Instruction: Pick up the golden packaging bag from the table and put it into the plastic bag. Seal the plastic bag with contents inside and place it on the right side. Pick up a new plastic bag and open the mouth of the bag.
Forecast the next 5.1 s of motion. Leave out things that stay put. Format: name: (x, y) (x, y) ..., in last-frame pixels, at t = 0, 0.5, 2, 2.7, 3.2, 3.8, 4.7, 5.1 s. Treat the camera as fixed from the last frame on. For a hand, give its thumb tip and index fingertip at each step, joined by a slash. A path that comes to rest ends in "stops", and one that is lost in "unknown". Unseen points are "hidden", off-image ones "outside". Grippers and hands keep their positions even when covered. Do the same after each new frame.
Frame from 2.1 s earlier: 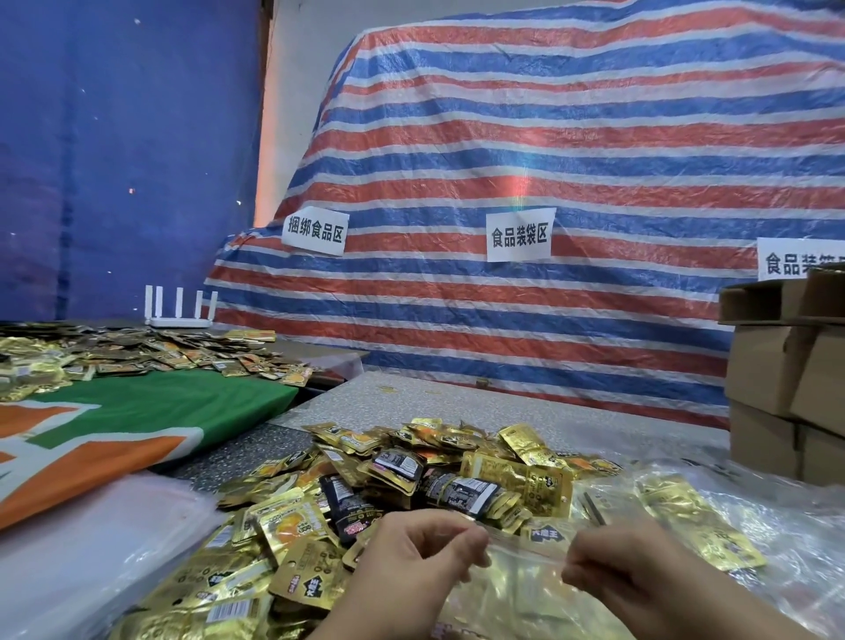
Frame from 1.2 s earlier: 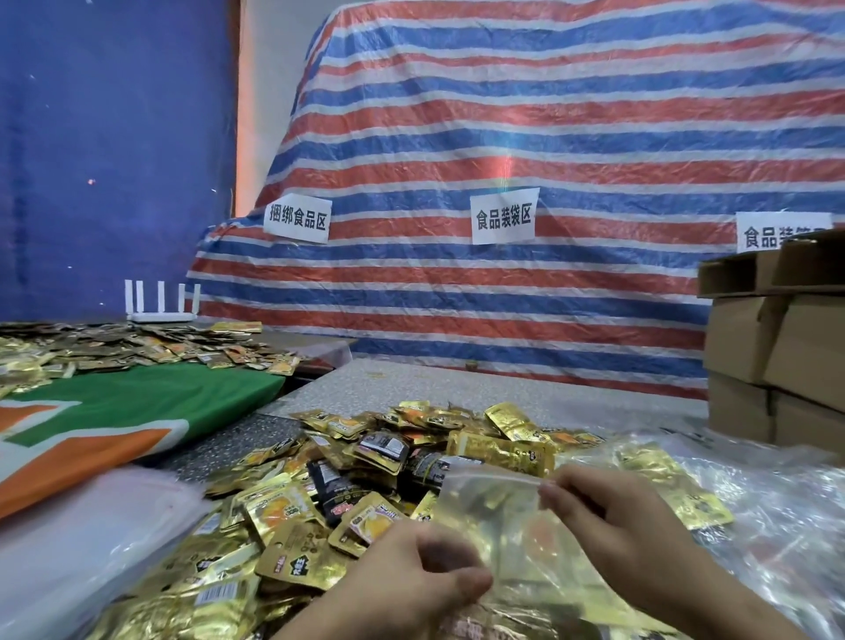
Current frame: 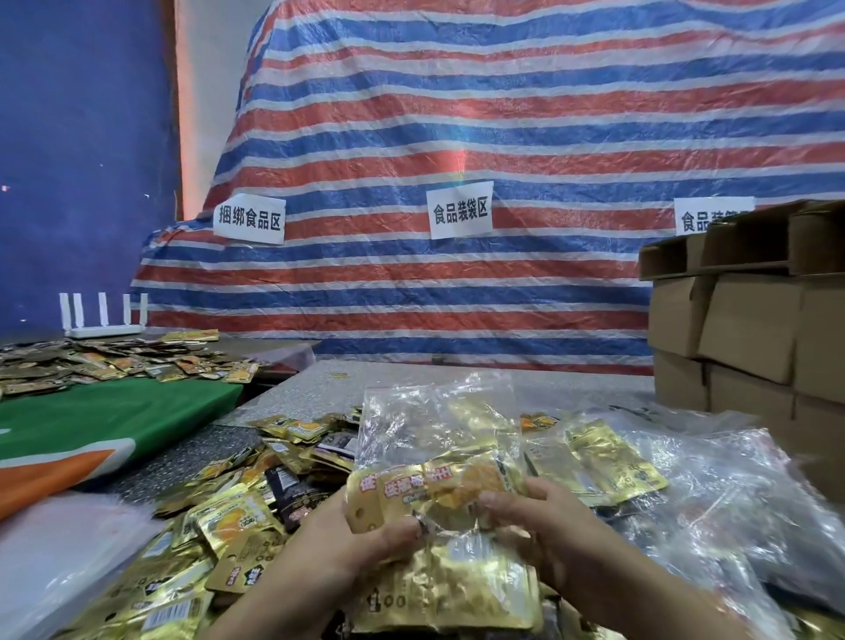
clear zip bag filled with gold packets: (442, 508) (563, 392) (590, 463) stops
clear zip bag: hidden hidden hidden hidden hidden hidden (226, 520) (334, 494)
left hand: (432, 540)/(417, 500) (390, 473)/(374, 455) (359, 471)/(366, 472) (351, 473)/(358, 471) (221, 450)/(214, 458) (116, 556)/(115, 558) (336, 419)/(360, 427) (422, 485)/(439, 450)
right hand: (466, 519)/(469, 507) (560, 410)/(552, 407) (487, 407)/(501, 391) (402, 451)/(402, 451) (399, 456)/(398, 464) (390, 467)/(395, 490) (398, 425)/(379, 471) (427, 446)/(422, 467)

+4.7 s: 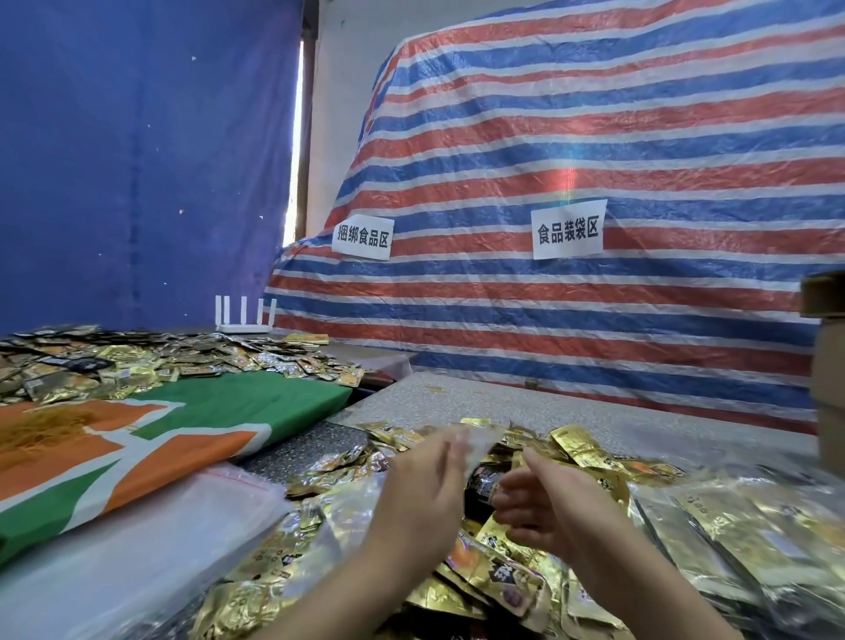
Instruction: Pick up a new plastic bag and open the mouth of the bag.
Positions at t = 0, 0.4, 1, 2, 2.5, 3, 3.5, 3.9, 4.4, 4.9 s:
clear zip bag: (363, 515) (454, 509) (519, 524) (521, 547) (520, 549) (521, 548) (529, 549) (523, 544) (544, 552) (536, 554)
left hand: (463, 436)/(483, 447) (549, 518)/(566, 484) (499, 499)/(500, 516) (523, 530)/(482, 538) (518, 539)/(481, 547) (519, 543)/(498, 558) (505, 520)/(502, 554) (478, 503)/(494, 521) (553, 585)/(516, 563) (500, 508)/(479, 525)
right hand: (518, 450)/(495, 494) (546, 477)/(543, 498) (513, 473)/(511, 493) (492, 509)/(495, 526) (490, 520)/(495, 539) (493, 526)/(496, 545) (491, 508)/(506, 532) (527, 495)/(546, 514) (538, 488)/(560, 508) (591, 471)/(583, 450)

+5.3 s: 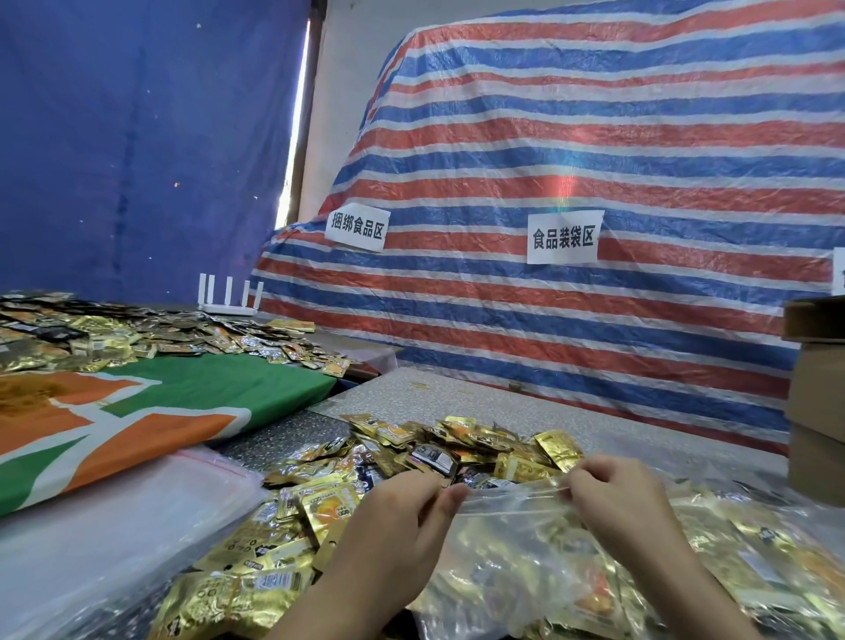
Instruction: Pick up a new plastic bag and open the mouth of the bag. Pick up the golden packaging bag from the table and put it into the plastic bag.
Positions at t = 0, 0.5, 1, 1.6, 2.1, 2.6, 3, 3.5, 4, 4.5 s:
clear zip bag: (502, 561) (482, 572) (478, 583) (486, 578) (475, 577) (486, 593) (496, 581) (476, 581) (485, 586) (514, 603)
bundle of black snack packets: (483, 487) (483, 487) (483, 487) (481, 490) (488, 486) (538, 431) (529, 472) (534, 522) (554, 546) (539, 577)
left hand: (464, 485)/(425, 529) (436, 470)/(413, 525) (435, 462)/(434, 524) (439, 475)/(421, 513) (434, 486)/(413, 518) (437, 489)/(429, 526) (444, 483)/(437, 516) (455, 469)/(458, 461) (472, 498)/(490, 523) (496, 520)/(514, 535)
right hand: (574, 485)/(560, 507) (544, 501)/(535, 526) (544, 493)/(551, 535) (474, 460)/(501, 464) (496, 487)/(503, 460) (552, 437)/(540, 410) (513, 488)/(512, 448) (519, 537)/(495, 489) (531, 545)/(518, 532) (503, 581)/(514, 575)

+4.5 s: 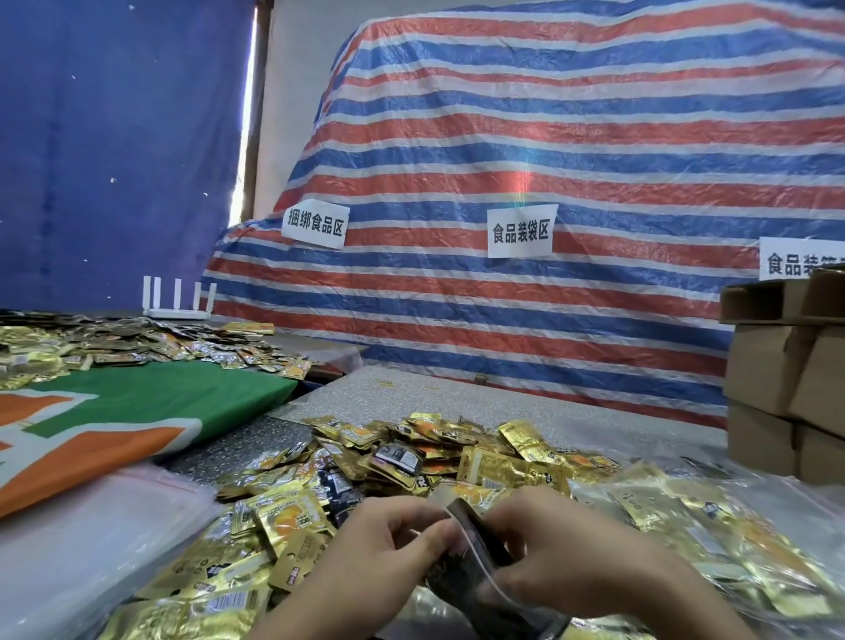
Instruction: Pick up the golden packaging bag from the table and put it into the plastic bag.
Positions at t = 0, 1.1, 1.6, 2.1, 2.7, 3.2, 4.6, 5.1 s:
clear zip bag: (475, 600) (469, 540) (460, 564) (449, 584) (449, 569) (458, 564) (459, 574) (450, 581)
bundle of black snack packets: (486, 581) (428, 630) outside outside (419, 636) (413, 639) (420, 639) outside
bundle of gold snack packets: (396, 463) (396, 463) (396, 463) (396, 463) (396, 463) (396, 463) (518, 410) (555, 416)
left hand: (456, 518)/(474, 533) (398, 445)/(436, 464) (425, 455)/(455, 471) (437, 491)/(448, 499) (427, 490)/(437, 503) (421, 495)/(427, 503) (412, 497)/(418, 505) (420, 501)/(423, 508)
right hand: (464, 579)/(475, 572) (477, 467)/(488, 486) (481, 462)/(489, 479) (469, 491)/(480, 523) (485, 446)/(479, 492) (419, 434)/(416, 412) (536, 394)/(521, 405) (550, 409)/(536, 401)

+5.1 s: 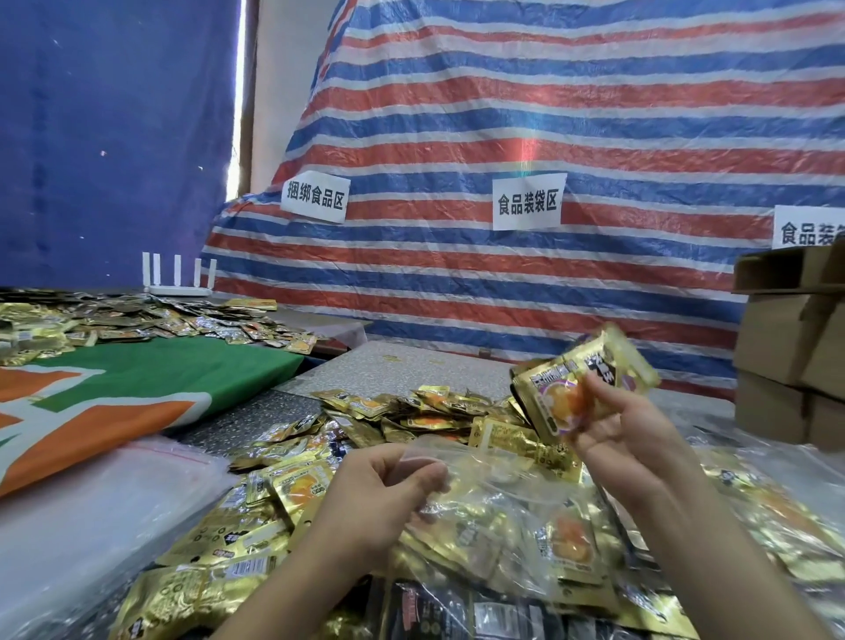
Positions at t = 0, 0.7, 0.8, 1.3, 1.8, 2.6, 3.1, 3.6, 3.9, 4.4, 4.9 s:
clear zip bag: (475, 548) (474, 551) (475, 552) (477, 548) (475, 549) (471, 563) (470, 566) (482, 575) (480, 561) (488, 536) (502, 529)
bundle of black snack packets: (469, 615) (470, 619) (470, 620) (473, 619) (471, 619) (468, 618) (465, 617) (450, 625) (467, 628) outside outside
bundle of gold snack packets: (581, 385) (541, 374) (543, 373) (545, 374) (526, 395) (494, 460) (503, 492) (515, 559) (503, 533) (493, 582) (516, 588)
left hand: (442, 471)/(446, 477) (443, 461)/(447, 466) (441, 459)/(444, 464) (457, 475)/(449, 467) (457, 473)/(458, 459) (435, 440)/(456, 472) (438, 445)/(459, 474) (465, 463)/(484, 475) (439, 438)/(467, 443) (451, 380)/(479, 415) (489, 455)/(489, 484)
right hand: (575, 379)/(558, 372) (535, 381)/(520, 352) (535, 376)/(521, 348) (538, 375)/(526, 349) (522, 406)/(512, 369) (496, 439)/(473, 433) (491, 468)/(491, 482) (468, 524)/(497, 530) (470, 452)/(502, 492) (504, 418)/(502, 433) (511, 409)/(525, 433)

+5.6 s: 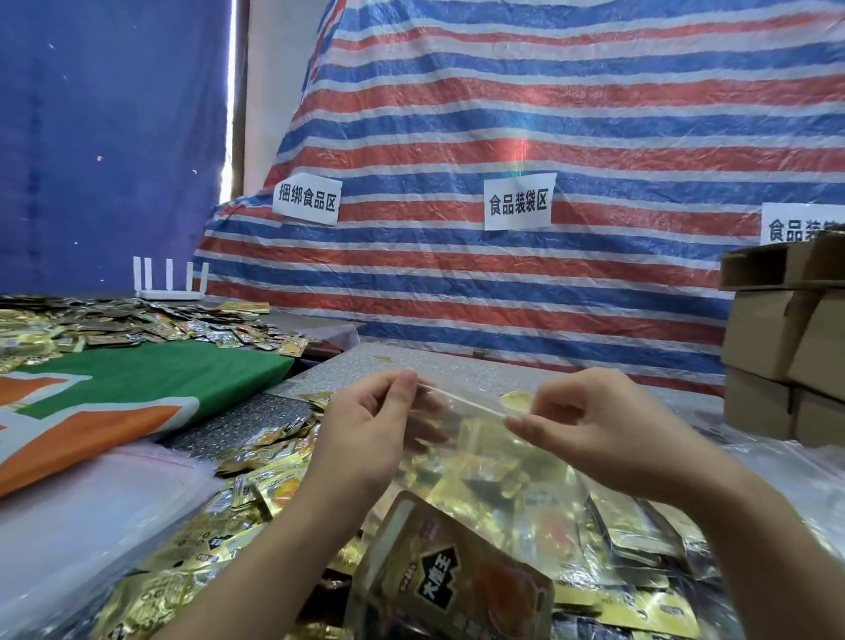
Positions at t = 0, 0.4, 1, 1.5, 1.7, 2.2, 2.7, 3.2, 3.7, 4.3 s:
clear zip bag: (465, 515) (468, 518) (454, 520) (451, 523) (452, 527) (454, 527) (451, 529) (450, 529) (456, 529) (460, 534)
bundle of black snack packets: (396, 625) hidden hidden hidden hidden hidden hidden (384, 636) outside outside
left hand: (410, 369)/(442, 394) (402, 382)/(426, 405) (420, 409)/(436, 415) (416, 411)/(429, 416) (416, 410)/(429, 413) (411, 408)/(424, 415) (411, 411)/(426, 425) (392, 402)/(411, 418) (389, 401)/(409, 405) (386, 404)/(402, 414)
right hand: (501, 425)/(533, 450) (525, 420)/(541, 421) (428, 408)/(433, 393) (418, 409)/(425, 421) (420, 408)/(421, 418) (416, 409)/(423, 428) (414, 412)/(429, 431) (442, 416)/(457, 436) (503, 433)/(520, 452) (543, 442)/(556, 461)

